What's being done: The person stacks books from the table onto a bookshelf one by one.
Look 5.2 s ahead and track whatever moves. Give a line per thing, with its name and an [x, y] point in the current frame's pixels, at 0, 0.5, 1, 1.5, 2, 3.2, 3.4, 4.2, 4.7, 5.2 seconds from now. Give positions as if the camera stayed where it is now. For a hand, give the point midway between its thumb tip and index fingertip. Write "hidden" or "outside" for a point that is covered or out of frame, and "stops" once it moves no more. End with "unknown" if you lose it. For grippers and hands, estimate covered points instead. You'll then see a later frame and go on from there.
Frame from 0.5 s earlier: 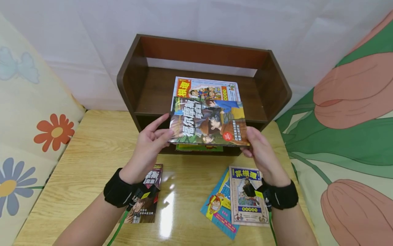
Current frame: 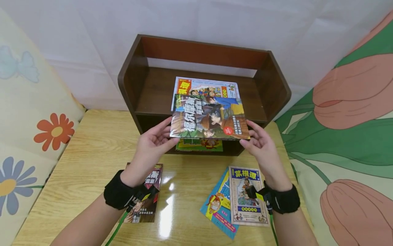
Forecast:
green and blue Sherlock Holmes book: [209, 117] [208, 107] [207, 101] [207, 96] stops
left hand: [168, 127] [169, 119] [170, 112] [170, 108] [171, 107] [169, 106] [169, 104] [168, 145] [166, 157] [158, 167]
right hand: [240, 130] [236, 122] [233, 114] [232, 110] [231, 109] [232, 109] [235, 110] [256, 134] [248, 136] [248, 138]

